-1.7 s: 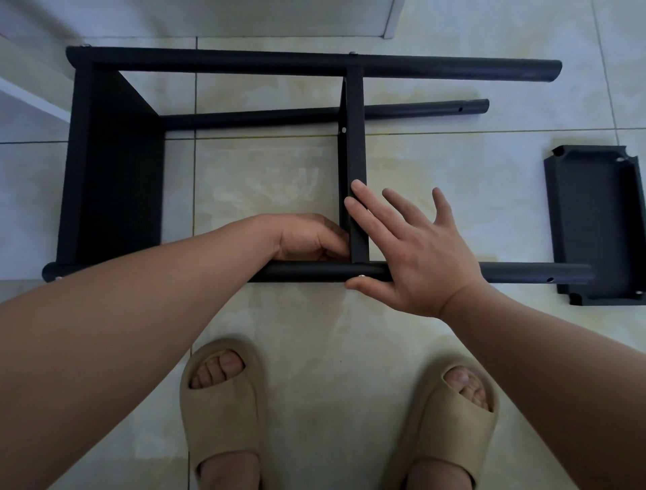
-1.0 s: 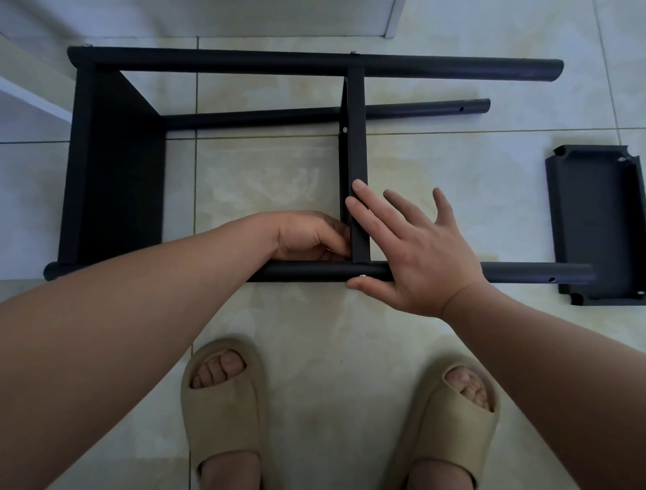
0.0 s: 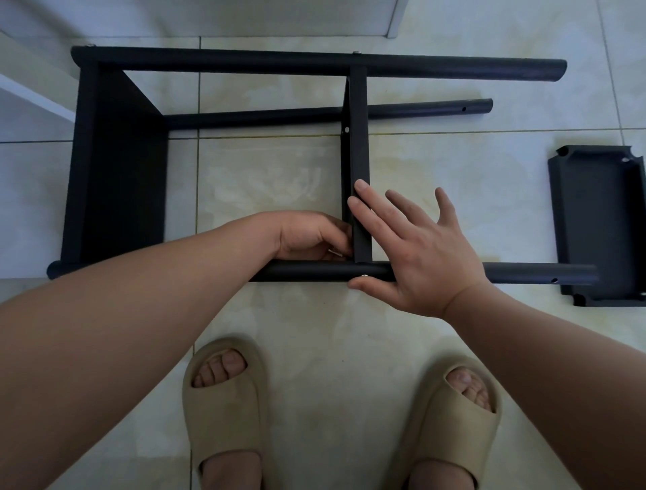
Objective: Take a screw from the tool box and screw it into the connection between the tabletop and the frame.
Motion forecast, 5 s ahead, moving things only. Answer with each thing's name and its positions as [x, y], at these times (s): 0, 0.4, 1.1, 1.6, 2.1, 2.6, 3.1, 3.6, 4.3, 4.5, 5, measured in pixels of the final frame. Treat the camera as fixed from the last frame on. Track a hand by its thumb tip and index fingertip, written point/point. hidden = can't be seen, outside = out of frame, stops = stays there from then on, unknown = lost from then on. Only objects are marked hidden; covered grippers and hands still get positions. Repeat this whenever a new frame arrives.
black metal shelf frame: [356, 164] [356, 163] [357, 163] [357, 163] [356, 164] [357, 164] [357, 164] [356, 163] [374, 182] [399, 245] [383, 245]
left hand: [352, 257]/[365, 255] [344, 261]/[358, 266] [355, 256]/[366, 267] [353, 261]/[363, 271] [356, 259]/[362, 272] [354, 262]/[365, 270] [346, 261]/[361, 261] [333, 241]/[334, 249] [328, 233]/[312, 217] [347, 217]/[337, 212] [321, 188]/[327, 189]
right hand: [349, 277]/[358, 203] [350, 276]/[357, 202] [351, 276]/[358, 202] [349, 276]/[358, 202] [351, 276]/[357, 202] [351, 277]/[358, 201] [351, 277]/[358, 201] [348, 275]/[354, 199] [473, 248]/[463, 166] [632, 234]/[575, 147] [594, 212]/[567, 143]

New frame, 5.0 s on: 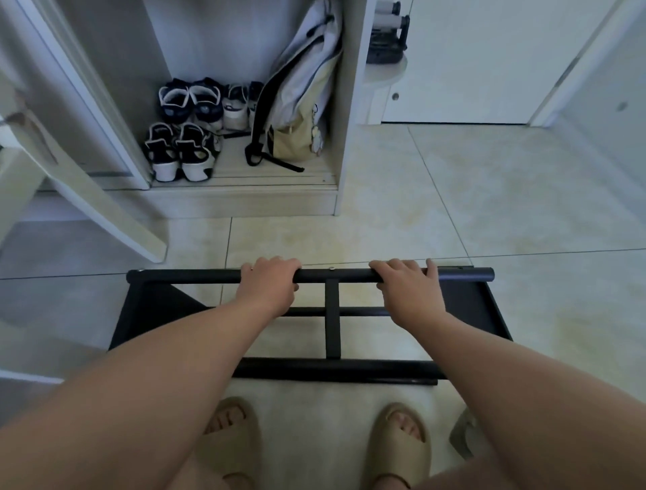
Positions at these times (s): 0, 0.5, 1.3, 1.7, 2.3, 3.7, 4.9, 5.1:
black metal shelf frame: [332, 319] [314, 308] [301, 306] [301, 306] [301, 306] [316, 305] [323, 305] [323, 303]
silver screw: hidden hidden hidden hidden hidden [344, 328] [323, 341] [323, 337]
left hand: [294, 278]/[296, 279] [276, 263]/[276, 261] [529, 414]/[549, 371] [468, 462]/[485, 444] [478, 465]/[475, 457] [288, 323]/[287, 325] [313, 308]/[309, 327] [314, 305]/[310, 326]
right hand: [384, 282]/[372, 262] [350, 280]/[353, 245] [564, 422]/[556, 385] [545, 459]/[527, 443] outside/[510, 489] [347, 337]/[344, 338] [331, 349]/[330, 351] [332, 346]/[328, 349]

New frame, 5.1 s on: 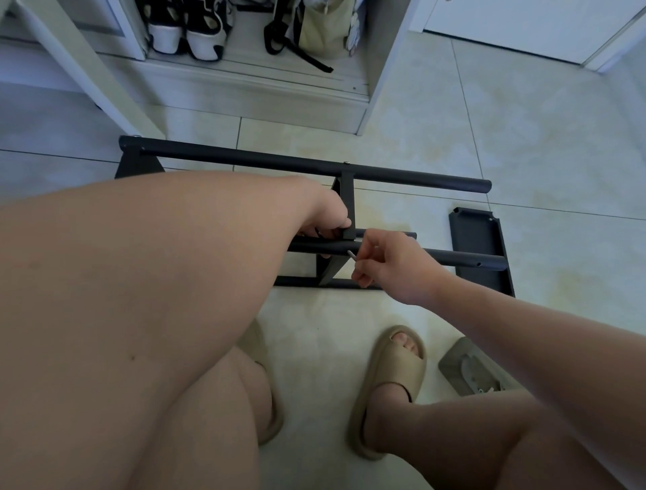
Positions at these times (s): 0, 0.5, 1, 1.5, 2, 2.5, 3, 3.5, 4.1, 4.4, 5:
small silver nut: hidden hidden hidden hidden hidden hidden hidden hidden hidden [518, 291] [350, 218]
left hand: [346, 221]/[335, 243] [346, 223]/[338, 251] [346, 221]/[333, 249] [347, 223]/[339, 246] [347, 223]/[327, 226] [499, 257]/[504, 239] [482, 357]/[493, 352] [456, 366]/[459, 375] [482, 345]/[486, 348] [460, 279]/[451, 290] [361, 184]/[379, 221]
right hand: [366, 264]/[364, 266] [357, 259]/[356, 263] [353, 258]/[354, 260] [349, 248]/[363, 251] [348, 251]/[376, 254] [517, 326]/[515, 280] [535, 388]/[521, 380] [483, 400]/[477, 389] [507, 355]/[503, 353] [514, 295]/[524, 294] [360, 205]/[357, 205]

